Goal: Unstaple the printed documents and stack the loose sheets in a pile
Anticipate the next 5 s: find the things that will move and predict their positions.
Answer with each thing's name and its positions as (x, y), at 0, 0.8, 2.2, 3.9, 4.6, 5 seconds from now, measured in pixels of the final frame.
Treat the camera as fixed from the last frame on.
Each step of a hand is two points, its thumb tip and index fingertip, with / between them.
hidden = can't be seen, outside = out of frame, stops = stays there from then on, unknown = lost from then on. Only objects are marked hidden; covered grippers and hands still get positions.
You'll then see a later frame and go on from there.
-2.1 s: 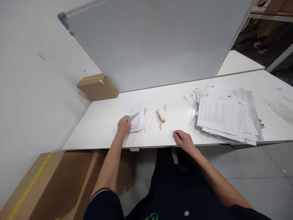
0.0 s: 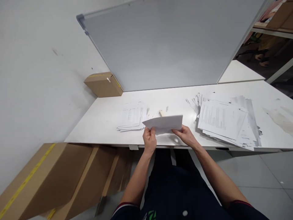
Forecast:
printed paper sheets: (163, 124) (167, 130) (181, 133) (219, 120) stops
printed paper sheets: (131, 116) (131, 116) (131, 116) hidden (159, 124) (161, 124)
left hand: (154, 128)/(155, 125) (158, 134)/(160, 132) (159, 125)/(165, 118) unknown
right hand: (174, 130)/(171, 127) (188, 128)/(182, 131) (188, 134)/(185, 134) (168, 135)/(167, 137) (172, 131)/(164, 132) (174, 129)/(164, 132)

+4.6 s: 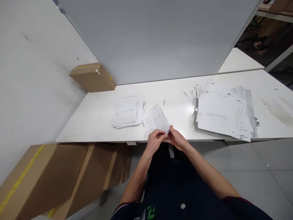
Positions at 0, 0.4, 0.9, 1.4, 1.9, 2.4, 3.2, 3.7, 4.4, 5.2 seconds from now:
printed paper sheets: (156, 120) (157, 120) (158, 120) (156, 121) (159, 127) (158, 133) (162, 123) (160, 120) (164, 126) (179, 130)
left hand: (167, 135)/(165, 134) (168, 137)/(165, 135) (170, 137)/(167, 136) (165, 136)/(166, 136) (168, 147)/(169, 147) (145, 127)/(147, 124) (152, 124)/(153, 121) (145, 124)/(139, 117) (154, 129)/(156, 127) (158, 121)/(159, 114)
right hand: (170, 126)/(162, 127) (172, 124)/(162, 127) (173, 124)/(162, 128) (170, 127)/(164, 128) (168, 131)/(164, 130) (170, 137)/(165, 134) (172, 122)/(170, 119) (178, 121)/(174, 121) (177, 123)/(178, 125) (186, 128)/(185, 130)

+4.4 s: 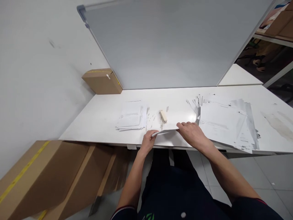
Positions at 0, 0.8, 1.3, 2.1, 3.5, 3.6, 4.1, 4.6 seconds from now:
printed paper sheets: (167, 131) (181, 135) (180, 134) (220, 122) stops
printed paper sheets: (130, 114) (130, 114) (130, 114) (130, 114) (160, 133) (164, 136) stops
left hand: (157, 134)/(159, 132) (161, 126)/(162, 119) (159, 126)/(164, 119) (140, 124)/(139, 120) (164, 146)/(167, 146) (150, 133)/(152, 134) (136, 123)/(136, 125) (140, 126)/(140, 127)
right hand: (180, 129)/(181, 131) (188, 134)/(186, 137) (187, 134)/(185, 136) (230, 123)/(236, 123) (169, 137)/(168, 141) (173, 136)/(171, 140) (176, 137)/(175, 141) (176, 137)/(175, 141)

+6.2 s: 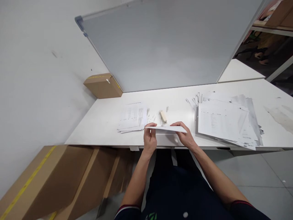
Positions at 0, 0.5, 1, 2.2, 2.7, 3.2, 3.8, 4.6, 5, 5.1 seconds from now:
printed paper sheets: (166, 129) (162, 123) (165, 131) (181, 135) (182, 139) (216, 120) stops
printed paper sheets: (132, 117) (132, 117) (132, 117) (132, 117) (132, 117) (132, 117) (132, 115) (165, 122) (161, 124) (162, 124)
left hand: (154, 129)/(155, 125) (151, 126)/(153, 124) (155, 133)/(150, 125) (162, 126)/(163, 118) (160, 125)/(162, 118) (147, 126)/(146, 123) (134, 125)/(135, 125) (166, 135)/(167, 132) (168, 134)/(167, 130) (168, 133)/(167, 130)
right hand: (175, 128)/(172, 126) (174, 128)/(171, 125) (185, 129)/(181, 134) (187, 135)/(183, 132) (189, 139)/(187, 137) (230, 119)/(237, 113) (172, 138)/(169, 136) (168, 138)/(167, 128) (166, 142)/(167, 128) (166, 141)/(167, 128)

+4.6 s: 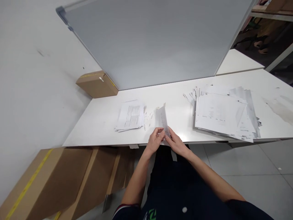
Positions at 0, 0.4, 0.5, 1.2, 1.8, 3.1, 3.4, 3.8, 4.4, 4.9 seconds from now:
printed paper sheets: (162, 119) (158, 121) (158, 121) (161, 124) (164, 130) (161, 125) (163, 124) (172, 134) (178, 130) (178, 132)
left hand: (164, 132)/(164, 130) (165, 131)/(164, 127) (165, 130)/(164, 127) (159, 131)/(160, 130) (154, 132)/(155, 134) (150, 128)/(151, 123) (154, 131)/(154, 129) (158, 131)/(160, 135) (158, 122)/(161, 115) (157, 123)/(161, 115)
right hand: (166, 136)/(164, 125) (163, 139)/(165, 125) (163, 139)/(165, 125) (171, 131)/(167, 128) (176, 125)/(168, 129) (171, 128)/(167, 124) (174, 129)/(170, 126) (180, 134)/(177, 131) (184, 131)/(182, 130) (184, 132)/(182, 131)

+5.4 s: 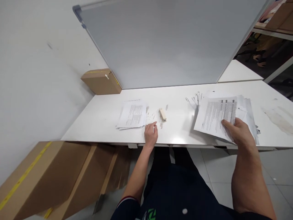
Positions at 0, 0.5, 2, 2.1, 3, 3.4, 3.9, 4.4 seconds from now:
printed paper sheets: (132, 115) (132, 115) (161, 121) (161, 122) (159, 128) (159, 128) (159, 125) (159, 122)
left hand: (155, 127)/(156, 122) (140, 128)/(136, 123) (165, 137)/(160, 127) (165, 137)/(161, 126) (149, 132)/(148, 129) (150, 130)/(143, 123) (151, 129)/(150, 124) (151, 128)/(152, 123)
right hand: (223, 120)/(224, 119) (181, 132)/(180, 128) (165, 133)/(163, 133) (165, 133)/(164, 134) (169, 127)/(166, 132) (167, 133)/(163, 132) (170, 128)/(167, 123) (169, 127)/(167, 122)

